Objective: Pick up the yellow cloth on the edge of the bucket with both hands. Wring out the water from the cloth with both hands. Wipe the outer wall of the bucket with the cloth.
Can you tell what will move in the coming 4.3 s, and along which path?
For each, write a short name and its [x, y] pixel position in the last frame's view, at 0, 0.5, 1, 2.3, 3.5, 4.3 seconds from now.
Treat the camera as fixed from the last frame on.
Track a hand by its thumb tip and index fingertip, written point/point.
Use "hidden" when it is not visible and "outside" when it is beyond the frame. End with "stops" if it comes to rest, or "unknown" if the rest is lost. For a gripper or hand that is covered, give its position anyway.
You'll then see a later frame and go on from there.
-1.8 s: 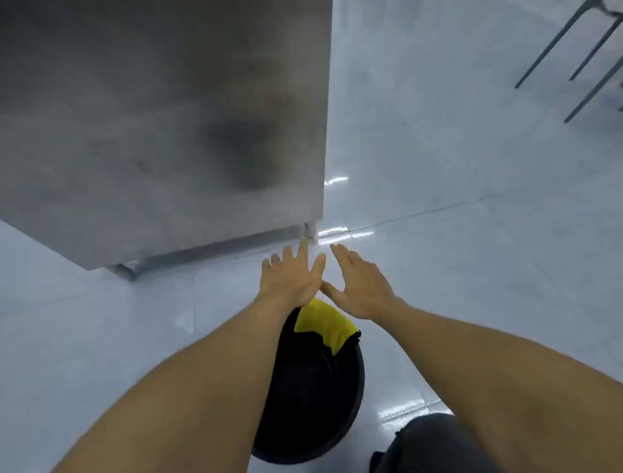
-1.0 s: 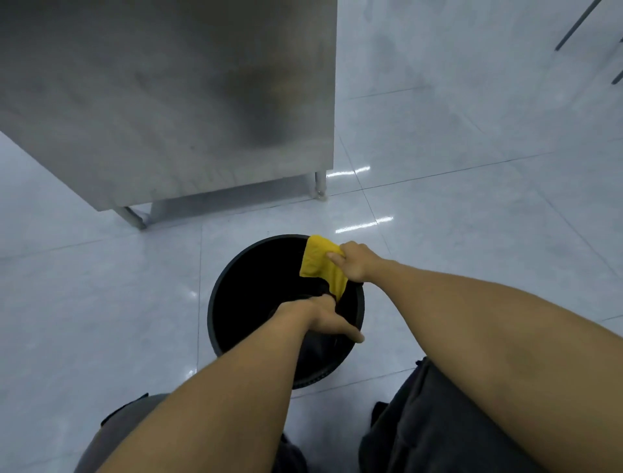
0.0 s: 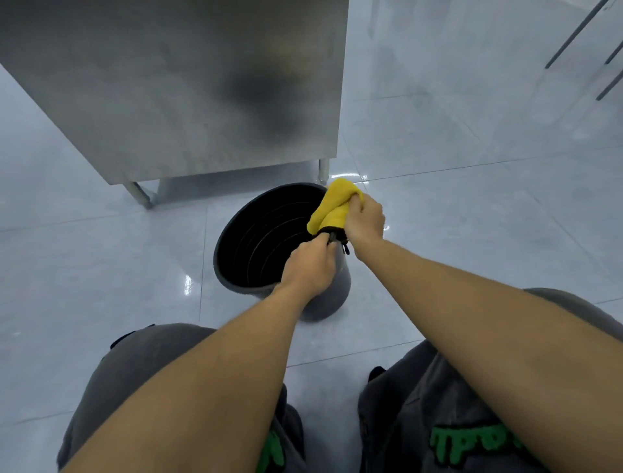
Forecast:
yellow cloth: [335, 207] [364, 162] [333, 214] [360, 250] [329, 239] [351, 250]
black plastic bucket: [282, 252] [289, 253] [299, 252] stops
left hand: [333, 241]/[329, 253] [298, 211]/[299, 229] [295, 215]/[292, 197] [291, 220]/[286, 220] [280, 225]/[271, 209] [282, 232]/[266, 206]
right hand: [359, 196]/[348, 204] [380, 162]/[370, 161] [324, 224]/[322, 215] [354, 253]/[353, 253] [318, 241]/[318, 230] [340, 249]/[342, 244]

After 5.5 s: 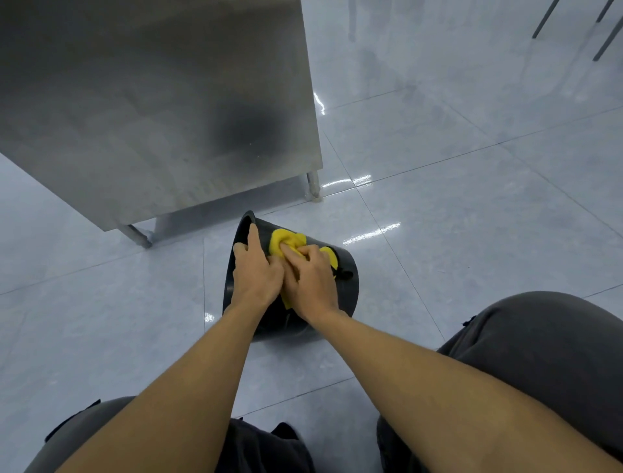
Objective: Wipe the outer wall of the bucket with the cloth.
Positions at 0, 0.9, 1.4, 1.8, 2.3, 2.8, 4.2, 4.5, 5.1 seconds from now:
yellow cloth: [298, 252] [329, 266] [294, 251] [340, 268] [304, 258] [288, 254] [295, 254] [334, 264] [296, 254]
left hand: [272, 252]/[250, 221] [264, 257]/[251, 240] [271, 256]/[249, 229] [265, 259]/[252, 230] [264, 266]/[247, 245] [266, 256]/[236, 229] [267, 256]/[246, 227] [260, 260]/[249, 248] [267, 264]/[247, 240]
right hand: [282, 258]/[282, 242] [316, 261]/[321, 248] [279, 266]/[277, 244] [328, 266]/[334, 256] [292, 264]/[294, 248] [274, 272]/[271, 249] [279, 266]/[279, 250] [319, 262]/[324, 249] [281, 267]/[281, 249]

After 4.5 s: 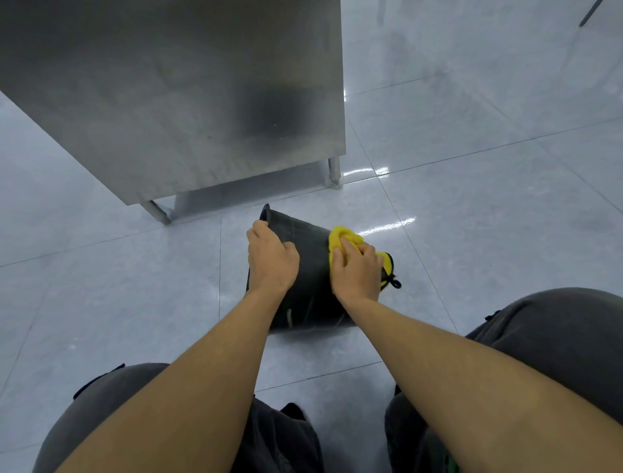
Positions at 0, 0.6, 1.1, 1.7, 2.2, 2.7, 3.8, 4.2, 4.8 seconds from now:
yellow cloth: [354, 252] [317, 239] [344, 245] [366, 256] [343, 240] [324, 238] [320, 245] [348, 250] [342, 251]
left hand: [281, 242]/[271, 229] [287, 246]/[269, 221] [290, 241]/[270, 206] [288, 243]/[274, 220] [291, 241]/[276, 212] [292, 237]/[270, 204] [281, 234]/[274, 226] [282, 244]/[264, 212] [286, 250]/[267, 218]
right hand: [339, 248]/[344, 236] [302, 250]/[302, 232] [326, 251]/[329, 236] [355, 252]/[358, 244] [329, 245]/[332, 229] [309, 250]/[309, 234] [306, 257]/[308, 243] [333, 246]/[336, 234] [335, 248]/[341, 238]

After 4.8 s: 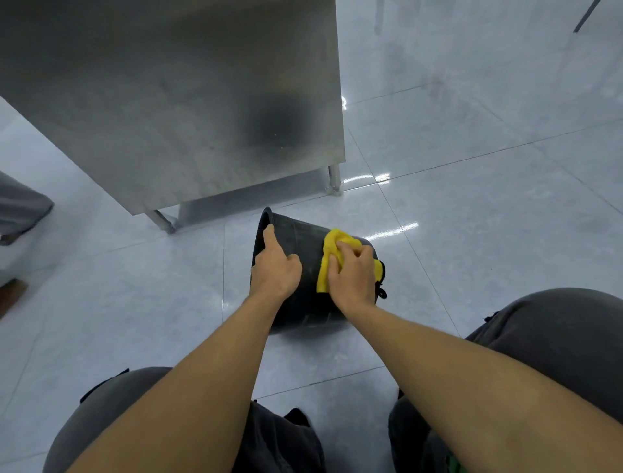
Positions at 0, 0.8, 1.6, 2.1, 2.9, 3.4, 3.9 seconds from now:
yellow cloth: [342, 256] [340, 255] [321, 246] [366, 260] [365, 259] [331, 249] [324, 249]
left hand: [287, 256]/[268, 225] [290, 255]/[258, 224] [295, 249]/[266, 217] [285, 254]/[266, 225] [289, 253]/[276, 216] [288, 253]/[281, 238] [290, 245]/[269, 221]
right hand: [335, 253]/[340, 243] [331, 256]/[330, 242] [313, 258]/[308, 241] [356, 258]/[359, 246] [356, 255]/[360, 251] [323, 250]/[327, 235] [314, 257]/[314, 239]

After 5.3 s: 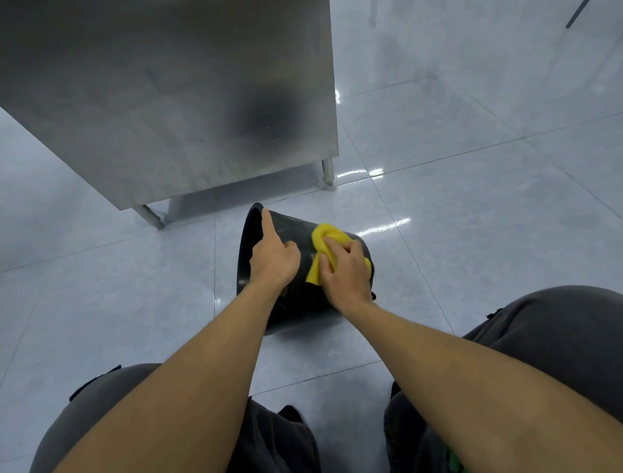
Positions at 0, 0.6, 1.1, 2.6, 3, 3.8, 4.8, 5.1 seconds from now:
yellow cloth: [332, 249] [336, 252] [337, 255] [363, 255] [309, 245] [315, 246] [337, 253] [313, 246]
black plastic bucket: [302, 266] [299, 264] [301, 273] [309, 277] [309, 271] [306, 271] [305, 274] [305, 279]
left hand: [284, 244]/[259, 207] [280, 248]/[251, 211] [280, 250]/[257, 230] [282, 255]/[265, 229] [285, 252]/[271, 227] [284, 251]/[260, 221] [289, 259]/[253, 216] [300, 247]/[258, 212]
right hand: [324, 252]/[327, 234] [331, 255]/[334, 240] [330, 252]/[335, 237] [358, 255]/[358, 247] [303, 255]/[299, 236] [310, 256]/[308, 236] [325, 262]/[325, 242] [309, 254]/[304, 233]

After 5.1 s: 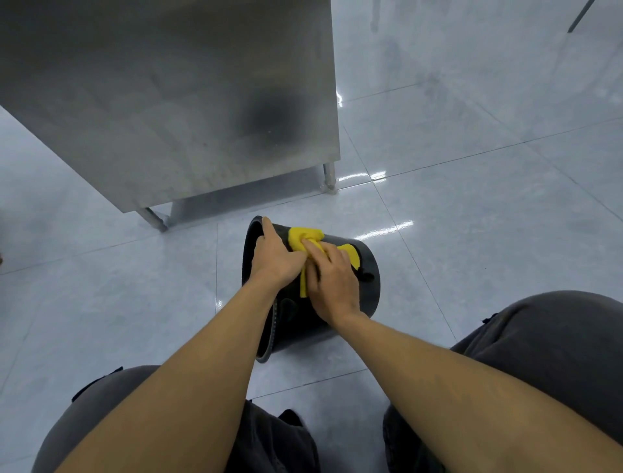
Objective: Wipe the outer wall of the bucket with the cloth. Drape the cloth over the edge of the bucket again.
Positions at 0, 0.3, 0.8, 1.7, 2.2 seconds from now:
yellow cloth: [314, 250] [364, 260] [355, 295] [330, 222] [336, 237]
black plastic bucket: [307, 283] [310, 282] [294, 251] [284, 258] [284, 258]
left hand: [302, 251]/[260, 216] [298, 255]/[258, 220] [304, 251]/[295, 212] [335, 257]/[349, 247] [313, 242]/[296, 214]
right hand: [310, 258]/[306, 237] [359, 262]/[360, 246] [372, 270]/[373, 278] [339, 201]/[340, 197] [364, 221]/[369, 211]

